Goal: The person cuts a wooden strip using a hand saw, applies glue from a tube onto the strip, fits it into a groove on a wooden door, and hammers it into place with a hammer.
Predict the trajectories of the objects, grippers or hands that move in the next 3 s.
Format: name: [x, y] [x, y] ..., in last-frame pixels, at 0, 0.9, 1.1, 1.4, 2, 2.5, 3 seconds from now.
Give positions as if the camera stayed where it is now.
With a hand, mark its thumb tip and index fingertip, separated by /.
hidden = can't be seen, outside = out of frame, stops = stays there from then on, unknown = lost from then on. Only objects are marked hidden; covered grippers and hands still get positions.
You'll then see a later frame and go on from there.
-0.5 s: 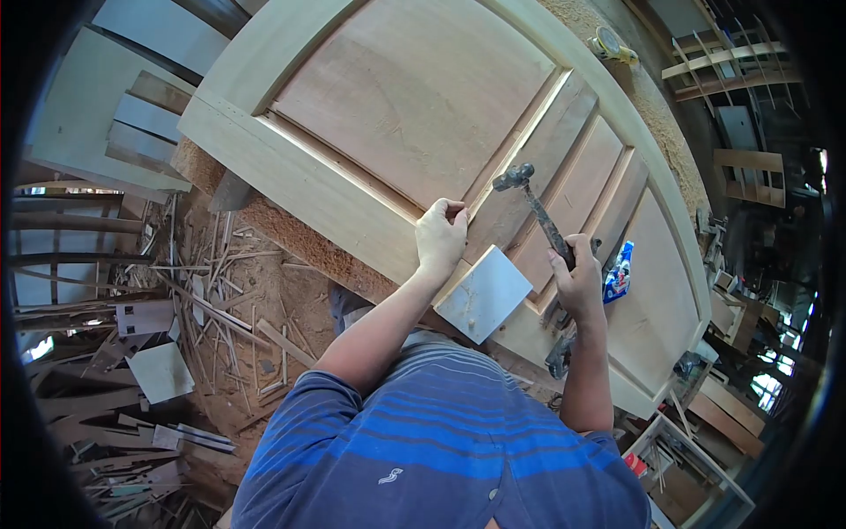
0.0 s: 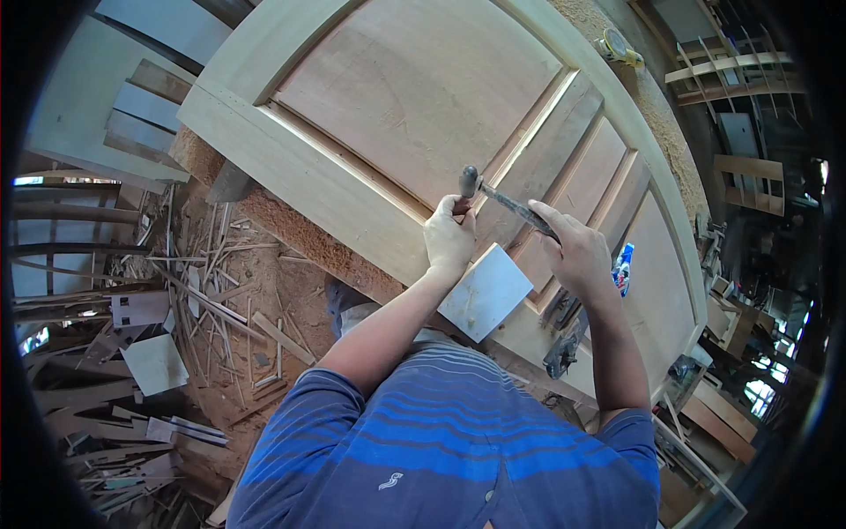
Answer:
metal hammer with worn dark handle: [504, 201] [493, 200] [493, 200] [496, 188] [487, 197] [486, 183] [487, 198]
left hand: [470, 208]/[461, 201] [468, 210]/[448, 210] [469, 210]/[450, 211] [467, 216]/[454, 207] [465, 246]/[463, 225] stops
right hand: [542, 235]/[535, 205] [542, 229]/[516, 197] [544, 228]/[517, 194] [548, 225]/[523, 188] [540, 227]/[513, 196] [535, 222]/[511, 184] [541, 224]/[510, 195]

